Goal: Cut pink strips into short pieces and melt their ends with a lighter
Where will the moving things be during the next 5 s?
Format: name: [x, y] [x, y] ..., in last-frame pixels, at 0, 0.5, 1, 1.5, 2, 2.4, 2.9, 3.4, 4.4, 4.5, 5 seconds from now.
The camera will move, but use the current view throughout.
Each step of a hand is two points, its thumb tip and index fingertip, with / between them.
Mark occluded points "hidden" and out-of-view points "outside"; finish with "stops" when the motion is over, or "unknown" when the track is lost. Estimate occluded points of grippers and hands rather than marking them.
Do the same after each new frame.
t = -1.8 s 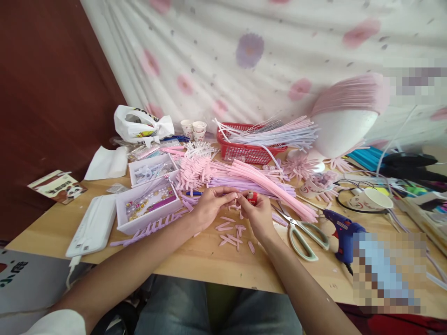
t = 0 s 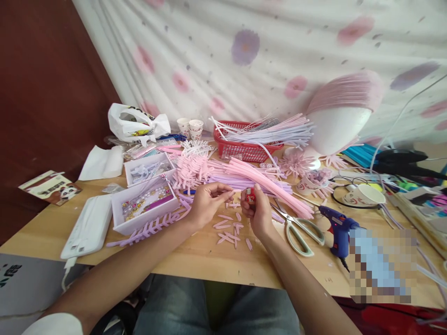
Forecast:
red lighter: [251, 197] [254, 196] [245, 202] [256, 195] [263, 193] [253, 200] [248, 195] [244, 199] [260, 195] [257, 195] [282, 189]
short pink strip piece: [234, 191] [234, 191] [236, 192] [237, 192] [235, 191] [235, 190] [228, 179] [233, 191] [236, 189] [235, 189] [236, 203]
left hand: [237, 193]/[233, 192] [236, 191]/[232, 191] [237, 193]/[233, 193] [238, 193]/[233, 194] [237, 192]/[233, 193] [236, 191]/[232, 190] [229, 184]/[225, 180] [236, 192]/[230, 190] [235, 189]/[231, 191] [235, 189]/[231, 190] [236, 200]/[236, 203]
right hand: [249, 187]/[243, 200] [254, 183]/[246, 196] [245, 194]/[242, 206] [243, 189]/[243, 199] [247, 185]/[248, 197] [254, 184]/[245, 196] [251, 181]/[247, 196] [244, 191]/[241, 203] [245, 186]/[243, 189] [242, 187]/[241, 191] [266, 177]/[270, 191]

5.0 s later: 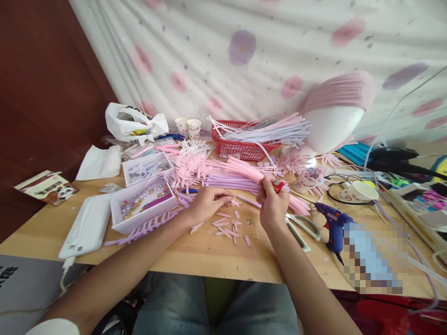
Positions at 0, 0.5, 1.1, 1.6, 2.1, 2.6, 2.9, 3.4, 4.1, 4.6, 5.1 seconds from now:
red lighter: [279, 186] [251, 203] [249, 196] [256, 197] [254, 209] [265, 233] [258, 230] stops
long pink strip: hidden hidden hidden [198, 211] [211, 203] [210, 206] [198, 202] [200, 203] [208, 202] [221, 211] [214, 207]
short pink strip piece: hidden hidden hidden hidden hidden hidden hidden [216, 203] [232, 188] [240, 187] [264, 180]
left hand: [234, 198]/[234, 200] [215, 182]/[218, 187] [232, 193]/[235, 191] [221, 186]/[222, 191] [206, 209]/[203, 214] [211, 195]/[210, 202] [220, 189]/[220, 194] [222, 184]/[217, 189] [227, 190]/[225, 194] [235, 195]/[231, 203] [231, 192]/[228, 199]
right hand: [263, 175]/[267, 188] [245, 205]/[242, 204] [239, 195]/[235, 197] [240, 200]/[240, 201] [249, 207]/[242, 206] [264, 232]/[260, 226] [259, 230]/[258, 222] [229, 210]/[226, 212] [234, 193]/[233, 186] [238, 186]/[240, 182] [256, 180]/[259, 175]

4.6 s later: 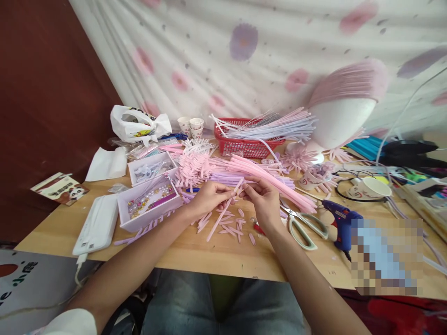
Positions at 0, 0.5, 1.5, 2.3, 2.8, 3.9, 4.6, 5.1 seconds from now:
long pink strip: [225, 209] [218, 205] [223, 214] [197, 204] [207, 207] [190, 238] [221, 221] [222, 225]
short pink strip piece: [244, 185] [268, 177] [242, 191] [240, 186] [240, 188] [250, 186] [247, 185] [245, 187]
left hand: [239, 194]/[235, 201] [235, 190]/[232, 197] [239, 198]/[239, 204] [213, 188]/[212, 194] [203, 191]/[202, 194] [211, 201]/[213, 203] [242, 193]/[242, 195] [246, 195]/[244, 198]
right hand: [242, 184]/[244, 180] [260, 178]/[263, 172] [241, 188]/[242, 184] [240, 189]/[241, 186] [240, 190]/[240, 188] [248, 185]/[250, 182] [248, 184]/[248, 177] [247, 185]/[247, 180]

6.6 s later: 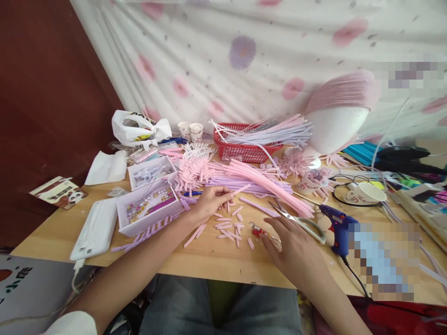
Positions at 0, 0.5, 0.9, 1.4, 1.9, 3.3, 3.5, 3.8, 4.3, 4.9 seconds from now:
red lighter: [261, 234] [261, 234] [261, 234] [261, 234] [261, 234] [261, 234] [261, 234] [261, 234] [260, 232] [259, 193]
white-handled scissors: [297, 221] [292, 225] [303, 234] [259, 233] [256, 236] [296, 231] [299, 233] [296, 230] stops
long pink strip: [211, 211] [216, 212] [215, 211] [217, 232] [215, 232] hidden hidden hidden hidden hidden
short pink strip piece: [241, 189] [249, 189] [241, 186] [254, 203] [253, 214] [202, 239] stops
short pink strip piece: hidden hidden hidden hidden hidden [246, 195] [246, 195] [245, 196] [229, 188] [240, 188]
left hand: [239, 195]/[233, 199] [246, 196]/[240, 199] [240, 193]/[236, 196] [253, 207]/[247, 214] [254, 218]/[248, 223] [218, 197]/[220, 201] [221, 194]/[224, 195] [247, 194]/[241, 196] [231, 191]/[232, 190] [243, 189]/[239, 195]
right hand: [263, 228]/[263, 222] [301, 233]/[295, 226] [300, 238]/[305, 227] [243, 246]/[250, 224] [243, 241]/[244, 229] [290, 235]/[293, 226] [300, 235]/[300, 229] [296, 228]/[290, 213] [262, 232]/[256, 229] [246, 186]/[245, 187]

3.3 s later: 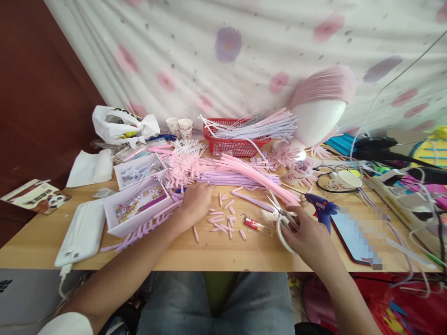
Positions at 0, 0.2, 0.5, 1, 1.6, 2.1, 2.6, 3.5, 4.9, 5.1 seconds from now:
red lighter: [256, 226] [256, 226] [256, 226] [250, 222] [252, 185] [251, 187] [241, 191] [243, 194] [254, 189] [260, 187]
short pink strip piece: [237, 189] [237, 189] [236, 190] [221, 183] [231, 182] [230, 185] [225, 181] [229, 184] stops
left hand: [210, 192]/[213, 196] [213, 189]/[216, 190] [239, 188]/[233, 190] [223, 185]/[223, 184] [234, 183]/[231, 188] [231, 187]/[229, 187] [227, 181]/[226, 184] [230, 185]/[228, 187] [233, 186]/[227, 195] [232, 186]/[227, 193]
right hand: [279, 224]/[282, 215] [288, 223]/[289, 218] [285, 217]/[280, 203] [254, 223]/[248, 221] [237, 180]/[236, 181] [237, 182]/[239, 189] [244, 180]/[237, 184] [243, 188]/[242, 201] [239, 183]/[240, 188] [249, 178]/[247, 192]

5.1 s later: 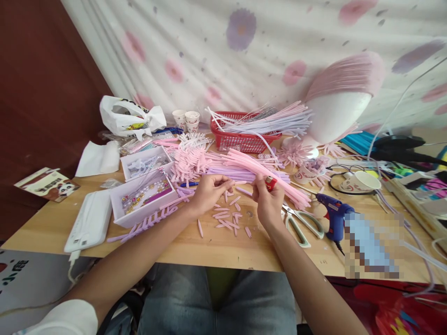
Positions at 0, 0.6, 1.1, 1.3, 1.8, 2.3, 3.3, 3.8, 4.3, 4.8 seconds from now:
red lighter: [270, 184] [250, 192] [255, 188] [265, 185] [263, 185] [263, 186] [258, 186] [266, 184] [253, 189] [255, 189]
short pink strip piece: [237, 182] [238, 181] [237, 183] [238, 182] [239, 182] [239, 183] [238, 185] [225, 173] [237, 180] [238, 180]
left hand: [239, 182]/[233, 189] [239, 181]/[235, 182] [237, 183]/[234, 183] [237, 183]/[234, 183] [236, 184]/[235, 183] [240, 186]/[235, 185] [243, 189]/[236, 187] [231, 170]/[235, 181] [238, 182]/[235, 180] [239, 182]/[235, 180]
right hand: [257, 175]/[254, 189] [249, 185]/[247, 198] [258, 176]/[250, 193] [249, 178]/[250, 186] [248, 179]/[248, 187] [250, 178]/[247, 186] [239, 184]/[238, 188] [248, 178]/[250, 188] [257, 176]/[249, 192] [256, 176]/[247, 185]

